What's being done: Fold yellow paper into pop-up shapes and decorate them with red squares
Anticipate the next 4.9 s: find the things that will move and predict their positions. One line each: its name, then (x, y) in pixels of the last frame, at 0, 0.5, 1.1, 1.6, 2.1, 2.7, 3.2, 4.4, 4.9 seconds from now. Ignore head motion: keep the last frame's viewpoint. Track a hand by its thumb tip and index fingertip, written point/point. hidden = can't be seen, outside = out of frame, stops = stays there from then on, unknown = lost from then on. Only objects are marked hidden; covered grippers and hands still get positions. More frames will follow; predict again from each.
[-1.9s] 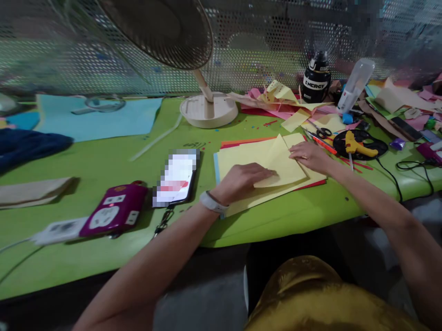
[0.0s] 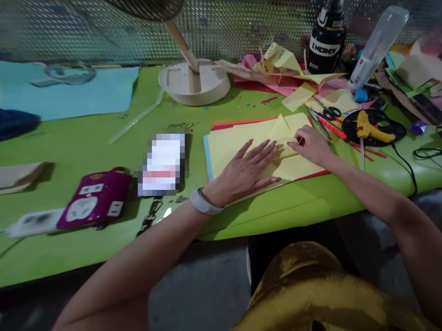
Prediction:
folded yellow paper: (278, 143) (278, 141) (277, 140) (276, 140) (276, 140) (275, 141) (275, 141) (267, 146) (267, 146)
left hand: (279, 180)/(284, 148) (276, 179)/(280, 149) (276, 179)/(280, 149) (277, 179)/(280, 152) (277, 179)/(280, 152) (278, 180)/(280, 154) (278, 184)/(280, 153) (254, 200)/(259, 163) (253, 202)/(259, 164)
right hand: (287, 142)/(295, 145) (288, 142)/(296, 146) (285, 138)/(296, 145) (288, 141)/(296, 144) (290, 141)/(296, 144) (274, 170)/(268, 144) (280, 180)/(274, 147) (276, 148)/(287, 145) (267, 168)/(282, 159)

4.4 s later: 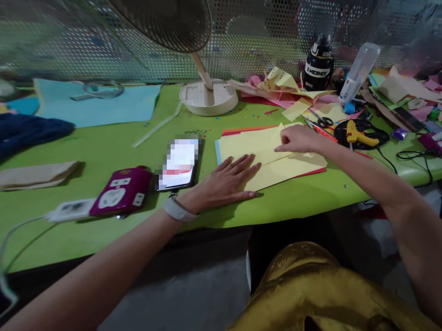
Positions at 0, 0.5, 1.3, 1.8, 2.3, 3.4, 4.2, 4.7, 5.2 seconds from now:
folded yellow paper: (269, 149) (269, 148) (272, 149) (275, 143) (274, 148) (274, 144) (274, 143) (270, 141) (269, 140)
orange utility knife: (326, 134) (326, 134) hidden hidden hidden (319, 129) (319, 126) (311, 135) (310, 146)
left hand: (257, 196)/(262, 164) (256, 197)/(262, 165) (259, 179)/(258, 164) (296, 160)/(279, 166) (258, 172)/(237, 179) (273, 156)/(272, 141) (276, 158)/(270, 146) (275, 158)/(276, 144) (282, 168)/(279, 146)
right hand: (277, 150)/(287, 148) (269, 168)/(282, 160) (296, 156)/(306, 152) (295, 156)/(306, 153) (295, 156)/(304, 153) (315, 128)/(318, 125) (319, 130)/(322, 124) (315, 142)/(310, 135) (306, 153)/(302, 141)

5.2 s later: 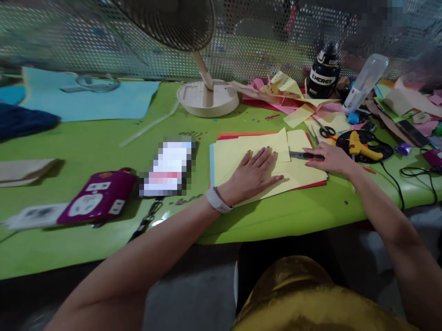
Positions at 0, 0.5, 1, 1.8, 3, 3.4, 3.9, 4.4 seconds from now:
orange utility knife: (311, 156) (308, 160) (307, 160) (306, 163) (303, 162) (306, 160) (302, 161) (299, 165)
right hand: (306, 163)/(303, 150) (305, 165)/(299, 153) (304, 164)/(299, 155) (301, 166)/(296, 157) (299, 166)/(295, 159) (302, 163)/(299, 156) (297, 165)/(294, 157) (297, 168)/(293, 160)

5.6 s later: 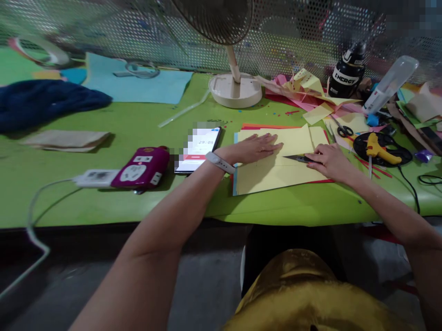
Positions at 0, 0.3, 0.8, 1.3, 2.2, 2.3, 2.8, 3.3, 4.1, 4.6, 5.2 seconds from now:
folded yellow paper: (287, 142) (286, 142) (286, 141) (284, 139) (286, 146) (287, 147) (290, 145) (290, 145) (310, 146) (301, 143) (302, 145)
orange utility knife: (309, 161) (307, 161) (303, 160) (297, 159) (296, 173) stops
left hand: (272, 152)/(281, 147) (273, 151)/(281, 147) (274, 149)/(282, 145) (277, 146)/(283, 142) (282, 158)/(280, 142) (282, 158)/(280, 144) (284, 156)/(280, 141) (285, 159)/(282, 146) (294, 138)/(294, 140) (302, 134)/(295, 143) (289, 133)/(284, 137)
right hand: (307, 163)/(302, 157) (304, 164)/(300, 159) (300, 164)/(297, 158) (294, 163)/(291, 157) (299, 151)/(301, 138) (299, 152)/(300, 140) (335, 109)/(328, 107) (302, 131)/(307, 125) (315, 128)/(314, 117) (320, 132)/(311, 117) (331, 134)/(317, 133)

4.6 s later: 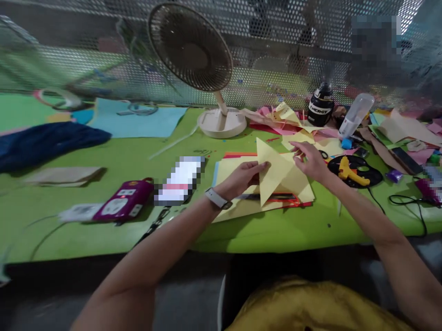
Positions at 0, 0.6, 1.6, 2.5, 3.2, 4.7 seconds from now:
left hand: (272, 165)/(269, 171) (262, 163)/(260, 166) (269, 183)/(269, 181) (270, 176)/(265, 180) (266, 177)/(260, 180) (265, 180)/(261, 180)
right hand: (293, 159)/(284, 147) (301, 162)/(288, 161) (280, 180)/(277, 179) (278, 179)/(282, 180) (287, 178)/(290, 179) (298, 175)/(302, 176)

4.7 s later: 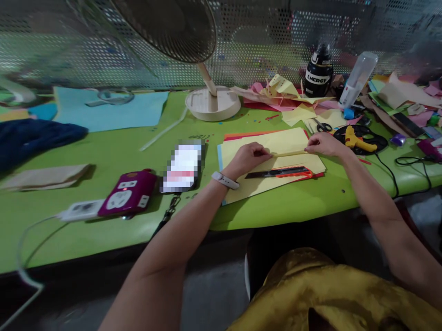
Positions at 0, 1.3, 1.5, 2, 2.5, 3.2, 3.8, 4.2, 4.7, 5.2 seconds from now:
folded yellow paper: (285, 146) (276, 150) (273, 149) (278, 150) (277, 153) (281, 152) (284, 150) (279, 151) stops
left hand: (272, 157)/(267, 158) (268, 156)/(263, 159) (261, 157)/(256, 161) (272, 155)/(271, 143) (285, 173)/(281, 152) (285, 172)/(282, 152) (284, 173)/(283, 153) (287, 175)/(283, 153) stops
right hand: (304, 149)/(307, 150) (285, 156)/(289, 157) (285, 156)/(289, 157) (285, 156)/(288, 157) (285, 156)/(287, 157) (295, 156)/(297, 157) (307, 154)/(310, 154) (281, 161)/(280, 146) (277, 174)/(276, 155) (277, 174)/(278, 153)

